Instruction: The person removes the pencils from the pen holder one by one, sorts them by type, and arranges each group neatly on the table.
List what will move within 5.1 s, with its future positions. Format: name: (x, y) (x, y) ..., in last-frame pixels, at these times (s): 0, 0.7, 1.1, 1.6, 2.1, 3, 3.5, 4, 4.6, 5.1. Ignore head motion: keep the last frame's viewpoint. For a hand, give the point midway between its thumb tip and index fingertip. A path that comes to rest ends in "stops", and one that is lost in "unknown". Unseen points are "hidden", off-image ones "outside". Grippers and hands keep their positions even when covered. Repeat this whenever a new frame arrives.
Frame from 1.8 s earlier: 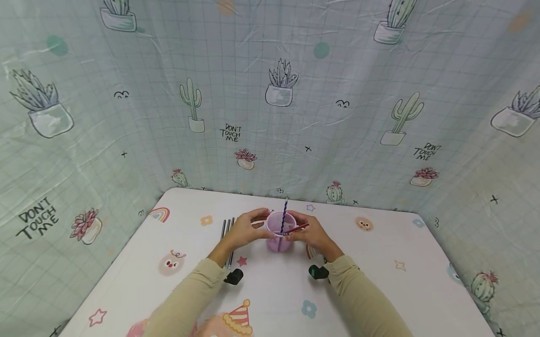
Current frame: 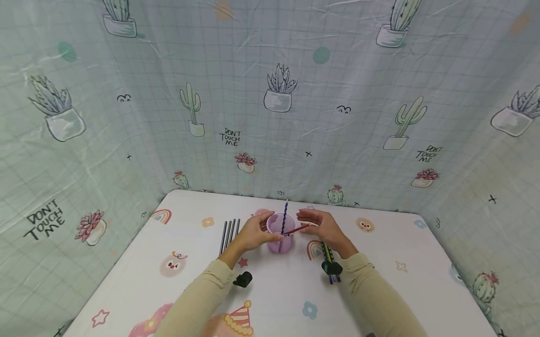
blue patterned pencil: (284, 220) (284, 220) (284, 220) (282, 222) (283, 225) (298, 207) (310, 205) (322, 212) (335, 230) (340, 242)
right hand: (298, 220) (294, 211) (288, 208) (283, 206) (284, 204) (306, 186) (320, 181) (328, 187) (334, 204) (334, 216)

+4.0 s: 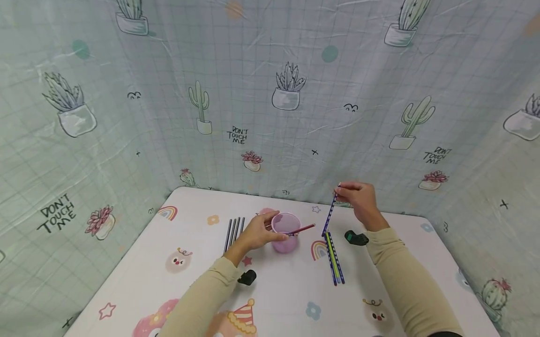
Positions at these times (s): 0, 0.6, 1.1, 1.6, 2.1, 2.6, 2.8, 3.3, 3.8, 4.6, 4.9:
blue patterned pencil: (330, 213) (342, 230) (347, 242) (345, 251) (343, 255) (339, 254) (337, 254) (338, 241) stops
right hand: (335, 187) (340, 204) (340, 216) (338, 227) (334, 232) (333, 235) (333, 235) (331, 224) (322, 220) (300, 224) (294, 225)

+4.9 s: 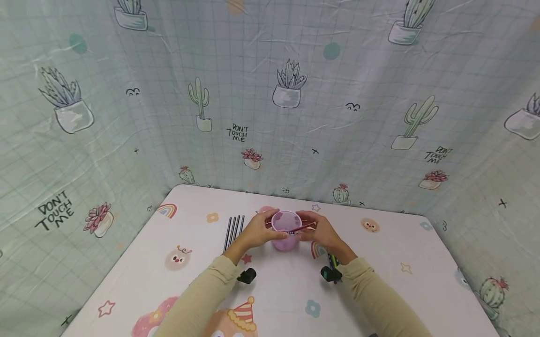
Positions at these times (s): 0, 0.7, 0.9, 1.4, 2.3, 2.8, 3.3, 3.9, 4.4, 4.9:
red and black pencil: (301, 227) (301, 227) (301, 227) (301, 227) (301, 227) (301, 227) (303, 230) (302, 222) (300, 206) (284, 190)
left hand: (281, 222) (282, 222) (282, 221) (278, 214) (292, 219) (302, 226) (309, 229) (310, 216) (307, 194) (288, 173)

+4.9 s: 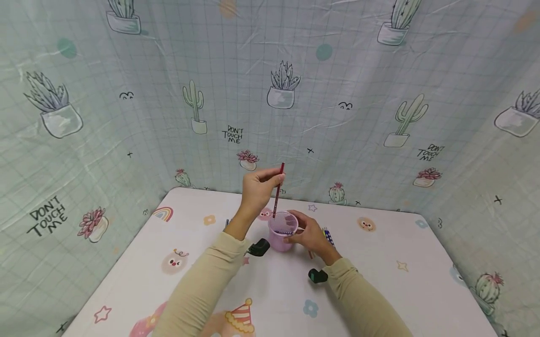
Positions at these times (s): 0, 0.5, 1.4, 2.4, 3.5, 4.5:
red and black pencil: (278, 191) (261, 202) (244, 223) (239, 234) (225, 230) (225, 230)
left hand: (282, 173) (263, 180) (247, 206) (242, 221) (252, 216) (273, 223)

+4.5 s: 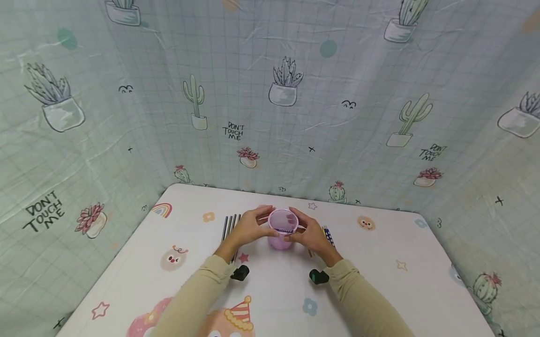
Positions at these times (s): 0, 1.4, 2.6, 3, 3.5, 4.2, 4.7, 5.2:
blue patterned pencil: (284, 231) (285, 230) (290, 217) (302, 210) (315, 214) (332, 223) (339, 234) (343, 243)
right hand: (284, 223) (287, 232) (294, 208) (307, 197) (320, 195) (331, 205) (336, 214) (337, 224)

